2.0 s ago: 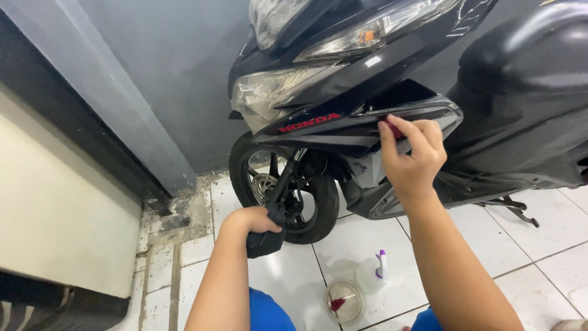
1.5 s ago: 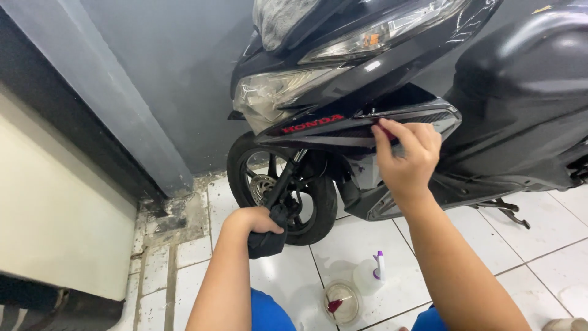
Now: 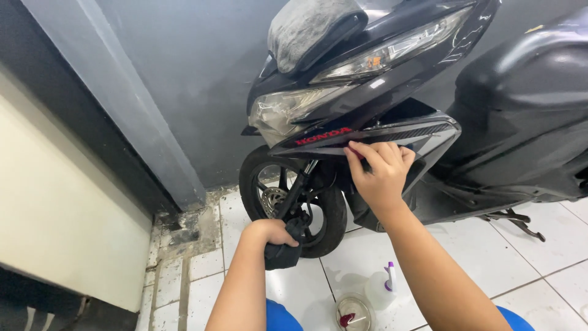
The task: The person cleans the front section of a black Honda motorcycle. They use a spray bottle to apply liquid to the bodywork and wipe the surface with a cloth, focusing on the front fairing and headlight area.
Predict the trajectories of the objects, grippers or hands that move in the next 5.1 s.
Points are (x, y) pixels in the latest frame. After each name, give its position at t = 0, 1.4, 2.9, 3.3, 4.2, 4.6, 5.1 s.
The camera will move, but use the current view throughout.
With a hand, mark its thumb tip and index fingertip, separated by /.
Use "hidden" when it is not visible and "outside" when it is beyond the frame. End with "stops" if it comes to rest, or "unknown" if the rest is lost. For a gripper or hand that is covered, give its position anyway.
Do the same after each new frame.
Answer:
small dark red applicator pad: (356, 151) (333, 151) (298, 147) (294, 147) (285, 149) (281, 150) (276, 148)
right hand: (351, 147)/(351, 146) (330, 153)/(330, 152) (297, 146)/(292, 151) (294, 147)/(289, 152) (286, 149)/(279, 153) (282, 150)/(277, 155) (276, 149)/(271, 155)

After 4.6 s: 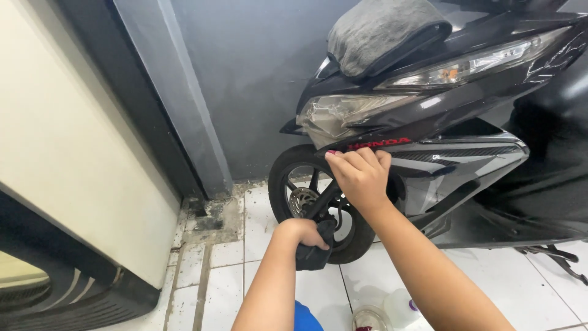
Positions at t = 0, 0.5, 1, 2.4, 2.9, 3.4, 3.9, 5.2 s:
small dark red applicator pad: (332, 153) (327, 150) (351, 139) (399, 127) (401, 129) (429, 122) (414, 130) (368, 128)
right hand: (333, 152)/(327, 156) (327, 151)/(322, 156) (351, 137)/(346, 140) (398, 125)/(399, 127) (400, 127)/(400, 127) (422, 117)/(429, 116) (410, 123)/(412, 123) (363, 121)/(361, 121)

